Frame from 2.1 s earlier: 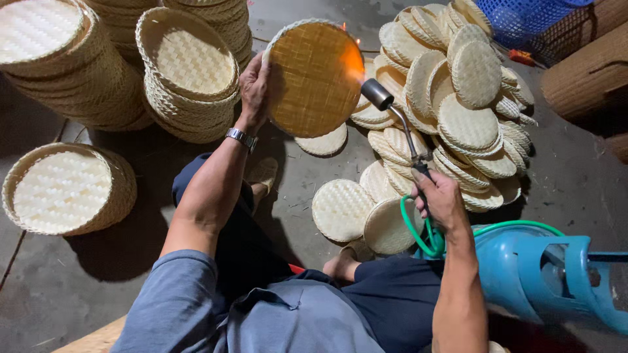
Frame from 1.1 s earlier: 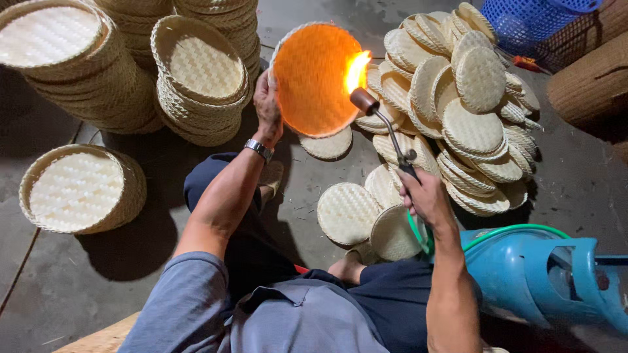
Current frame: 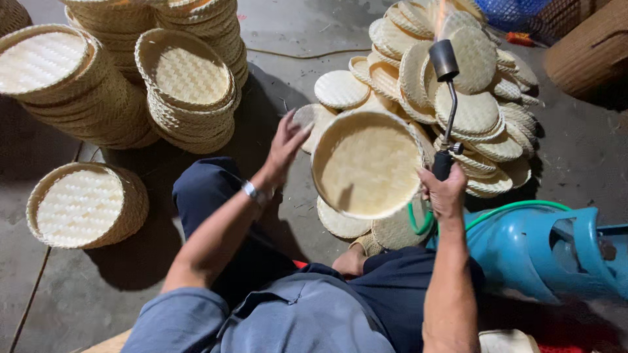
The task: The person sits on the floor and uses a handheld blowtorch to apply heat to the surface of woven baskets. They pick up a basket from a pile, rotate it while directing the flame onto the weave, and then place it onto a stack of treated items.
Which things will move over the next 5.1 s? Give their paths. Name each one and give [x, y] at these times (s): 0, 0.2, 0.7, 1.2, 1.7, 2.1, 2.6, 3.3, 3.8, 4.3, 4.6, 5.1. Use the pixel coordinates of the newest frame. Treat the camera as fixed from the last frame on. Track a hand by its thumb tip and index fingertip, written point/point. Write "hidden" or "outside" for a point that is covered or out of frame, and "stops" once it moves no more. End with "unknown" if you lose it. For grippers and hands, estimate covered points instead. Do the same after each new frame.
gas blowtorch with green hose: [450, 123] [436, 126] [395, 154] [367, 172] [380, 155] [394, 149] [397, 158] [393, 142] [381, 158] [412, 163] [433, 149] [446, 143]
round shallow woven basket: [368, 165] [371, 186] [348, 152] [320, 104] [314, 99] [315, 95] [318, 102] [324, 119] [328, 136] [311, 198] [291, 204] [289, 209]
left hand: [306, 132]/[293, 113] [323, 143]/[331, 124] [309, 139]/[312, 137] [288, 125]/[285, 116] [281, 121]/[278, 112] [277, 114]/[275, 106] [278, 102]/[278, 96] [295, 105]/[292, 87] [306, 114]/[311, 104] [302, 183]/[309, 170] [289, 211]/[297, 203] [275, 245]/[276, 241]
right hand: [418, 169]/[432, 167] [421, 179]/[431, 173] [408, 192]/[404, 197] [384, 206]/[388, 205] [386, 186]/[392, 194] [402, 181]/[402, 193] [404, 186]/[405, 200] [398, 171]/[399, 186] [388, 184]/[390, 199] [418, 192]/[416, 209] [435, 185]/[432, 197] [443, 178]/[436, 191]

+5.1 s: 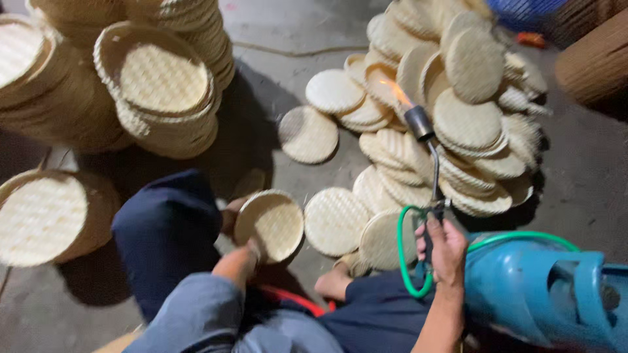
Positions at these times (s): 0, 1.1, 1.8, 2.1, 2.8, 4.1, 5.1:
gas blowtorch with green hose: [436, 176] [419, 178] [334, 176] [321, 165] [329, 163] [326, 194] [340, 179]
round shallow woven basket: [269, 227] [289, 204] [237, 106] [228, 112] [235, 106] [223, 92] [211, 113]
left hand: [252, 267]/[254, 260] [291, 207]/[287, 207] [221, 95]/[230, 106] [209, 102]/[217, 114] [199, 96]/[207, 106] [181, 90]/[202, 81] [196, 99]/[213, 90]
right hand: [431, 217]/[422, 230] [414, 210]/[408, 219] [348, 220]/[345, 228] [334, 211]/[335, 223] [337, 203]/[337, 218] [342, 233]/[341, 247] [353, 207]/[354, 220]

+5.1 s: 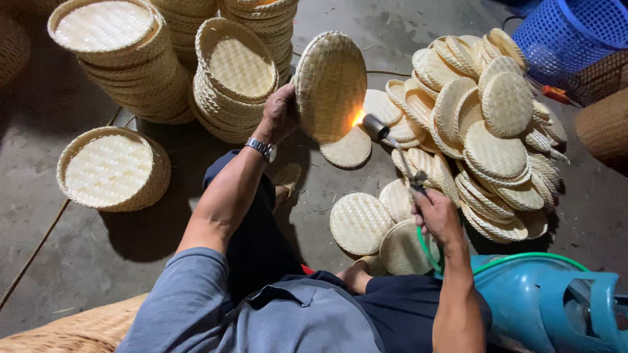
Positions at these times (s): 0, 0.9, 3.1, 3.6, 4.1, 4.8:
gas blowtorch with green hose: [406, 167] [406, 150] hidden [469, 148] [487, 153] [488, 152]
round shallow woven basket: [331, 87] [332, 105] [88, 155] [88, 166] stops
round shallow woven basket: [361, 224] [361, 224] [361, 224] [361, 224] [361, 224] [350, 215]
left hand: [296, 81]/[311, 76] [292, 83]/[310, 110] [142, 171]/[136, 167] [198, 115]/[184, 97] [350, 181]/[349, 167] [353, 204]/[350, 183]
right hand: [415, 192]/[412, 205] [415, 176]/[413, 190] unknown

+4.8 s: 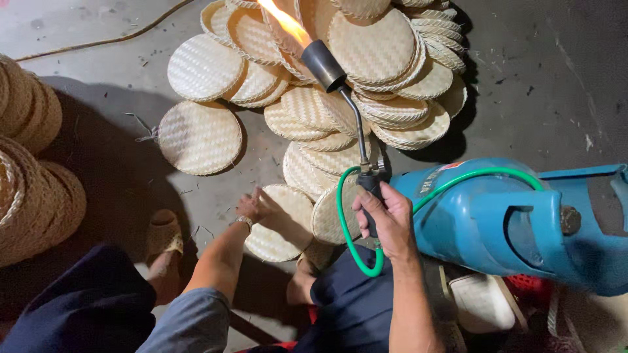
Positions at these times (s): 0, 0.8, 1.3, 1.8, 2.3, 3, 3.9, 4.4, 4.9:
gas blowtorch with green hose: [360, 137] [333, 167] [282, 237] [274, 258] [248, 270] [336, 201] [288, 215] [280, 283] [300, 273]
round shallow woven basket: [278, 223] [198, 180] [109, 220] [58, 168] [48, 162] [192, 237] [185, 281] [83, 269] [59, 238]
left hand: [272, 211]/[257, 186] [161, 178]/[166, 169] [15, 210]/[40, 183] outside outside/[9, 183] [112, 281]/[118, 244] [134, 257]/[145, 238] [25, 249]/[30, 230] outside
right hand: [362, 193]/[358, 198] [346, 214]/[345, 220] [305, 281]/[309, 287] [298, 309]/[305, 312] [286, 318]/[295, 319] [307, 256]/[319, 236] [307, 279]/[317, 275] [314, 327]/[329, 337] [325, 319]/[339, 331]

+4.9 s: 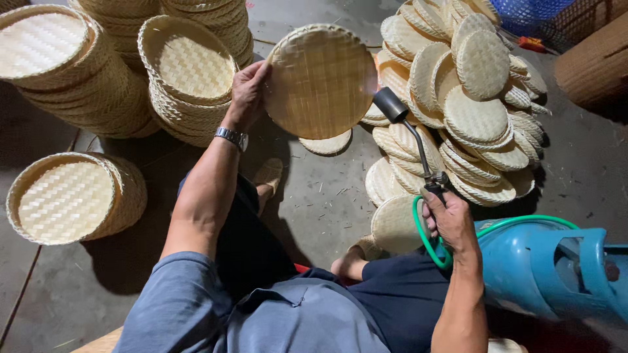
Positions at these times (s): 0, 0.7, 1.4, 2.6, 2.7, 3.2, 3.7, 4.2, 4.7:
gas blowtorch with green hose: [423, 157] [380, 172] [379, 148] [398, 107] [385, 102] [386, 136] [426, 109] [417, 121] [378, 157]
round shallow woven basket: [320, 82] [305, 59] [323, 84] [337, 91] [339, 93] [333, 92] [348, 114] [354, 183] [346, 127]
left hand: [266, 64]/[276, 61] [262, 69]/[267, 68] [303, 94]/[304, 89] [325, 149]/[325, 147] [326, 150]/[327, 148] [330, 154]/[333, 150] [346, 180]/[351, 171] [333, 136]/[340, 117] [315, 116]/[313, 113]
right hand: [426, 193]/[426, 211] [395, 205]/[393, 210] [389, 180]/[391, 194] [398, 142]/[400, 156] [391, 138]/[393, 152] [393, 172]/[394, 187] [386, 145]/[399, 149] [403, 173]/[412, 168] [393, 187]/[397, 201]

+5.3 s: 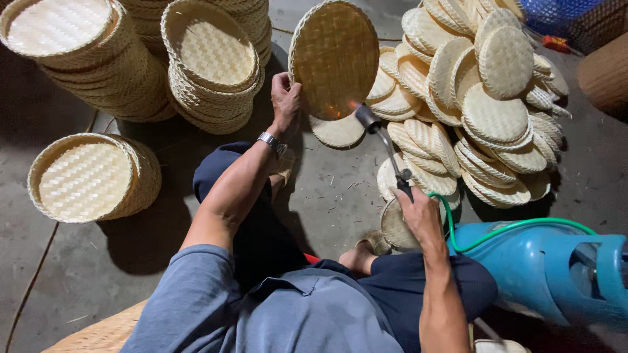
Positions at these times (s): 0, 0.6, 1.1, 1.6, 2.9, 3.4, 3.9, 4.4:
gas blowtorch with green hose: [391, 159] [419, 133] [400, 167] [380, 108] [445, 128] [439, 127] [432, 127] [484, 131]
round shallow woven basket: [334, 61] [336, 65] [339, 67] [348, 78] [60, 112] [47, 187] [60, 175] [60, 175]
left hand: [298, 84]/[294, 77] [297, 84]/[294, 78] [299, 85]/[296, 78] [304, 89]/[304, 83] [87, 159]/[81, 156] [77, 211]/[82, 211] [114, 212]/[106, 224] [233, 117]/[221, 105]
right hand: [394, 194]/[399, 196] [417, 167]/[420, 179] [407, 200]/[409, 212] [393, 153]/[398, 168] [435, 164]/[435, 176] unknown

